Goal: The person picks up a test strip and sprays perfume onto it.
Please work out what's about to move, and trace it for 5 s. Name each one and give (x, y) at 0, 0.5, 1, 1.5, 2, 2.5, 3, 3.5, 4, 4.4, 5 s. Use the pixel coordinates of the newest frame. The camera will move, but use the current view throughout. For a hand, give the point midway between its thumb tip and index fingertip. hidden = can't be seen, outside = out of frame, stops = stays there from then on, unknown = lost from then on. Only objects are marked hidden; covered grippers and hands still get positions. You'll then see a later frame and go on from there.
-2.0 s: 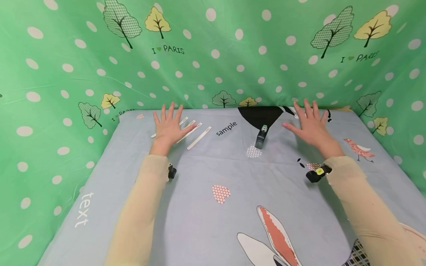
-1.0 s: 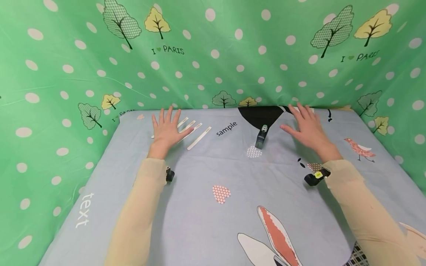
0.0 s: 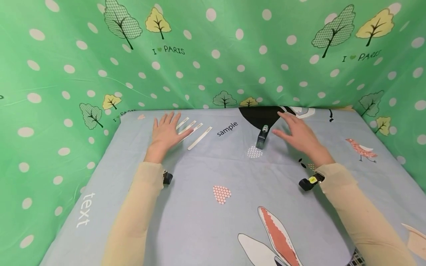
left hand: (183, 120) (183, 124) (185, 128) (185, 133) (185, 139) (186, 146) stops
right hand: (275, 121) (271, 124) (268, 127) (267, 127) (265, 128) (263, 129) stops

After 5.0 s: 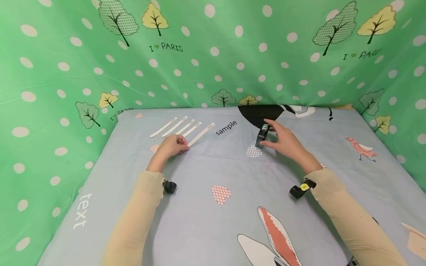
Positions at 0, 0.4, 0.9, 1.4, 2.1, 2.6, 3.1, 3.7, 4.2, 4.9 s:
dark glass perfume bottle: (262, 136) (262, 136) (262, 136) (262, 136) (262, 136) (262, 136) (266, 131) stops
white paper test strip: (201, 134) (203, 133) (206, 131) (209, 132) (208, 134) (208, 135) (208, 134) (209, 134) (210, 134) (212, 131)
left hand: (184, 148) (186, 145) (188, 144) (191, 145) (191, 146) (190, 147) (191, 147) (192, 147) (193, 146) (193, 143)
right hand: (262, 131) (262, 131) (262, 131) (262, 132) (263, 134) (263, 134) (267, 128) (270, 124) stops

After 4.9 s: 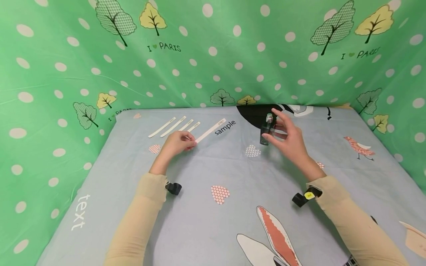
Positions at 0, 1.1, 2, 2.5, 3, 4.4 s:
dark glass perfume bottle: (267, 129) (261, 134) (260, 138) (261, 137) stops
right hand: (268, 123) (258, 129) (255, 134) (256, 134) stops

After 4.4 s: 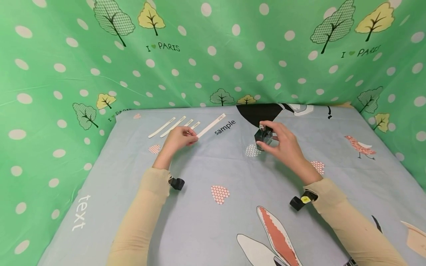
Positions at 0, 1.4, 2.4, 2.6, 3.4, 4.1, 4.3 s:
white paper test strip: (211, 126) (208, 133) stops
left hand: (193, 138) (193, 143) (186, 143) (184, 142) (176, 137) (171, 136) (171, 137)

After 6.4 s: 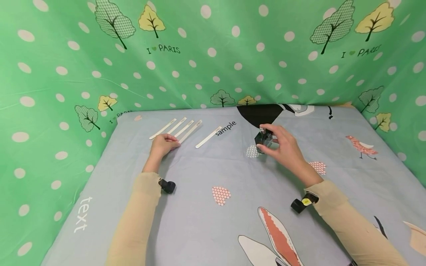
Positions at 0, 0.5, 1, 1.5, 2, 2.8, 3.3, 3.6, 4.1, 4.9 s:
white paper test strip: (190, 132) (192, 131) (193, 130) (195, 130) (197, 131) (205, 129) (208, 128) stops
left hand: (174, 143) (175, 142) (177, 141) (179, 141) (181, 141) (186, 139) (189, 138) stops

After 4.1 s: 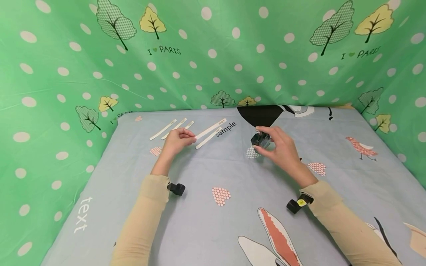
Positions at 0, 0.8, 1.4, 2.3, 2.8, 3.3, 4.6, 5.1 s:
white paper test strip: (210, 129) (208, 127) (206, 126) (203, 127) (201, 132) stops
left hand: (191, 138) (189, 137) (187, 135) (186, 136) (184, 139) (179, 137) (166, 138) (167, 140)

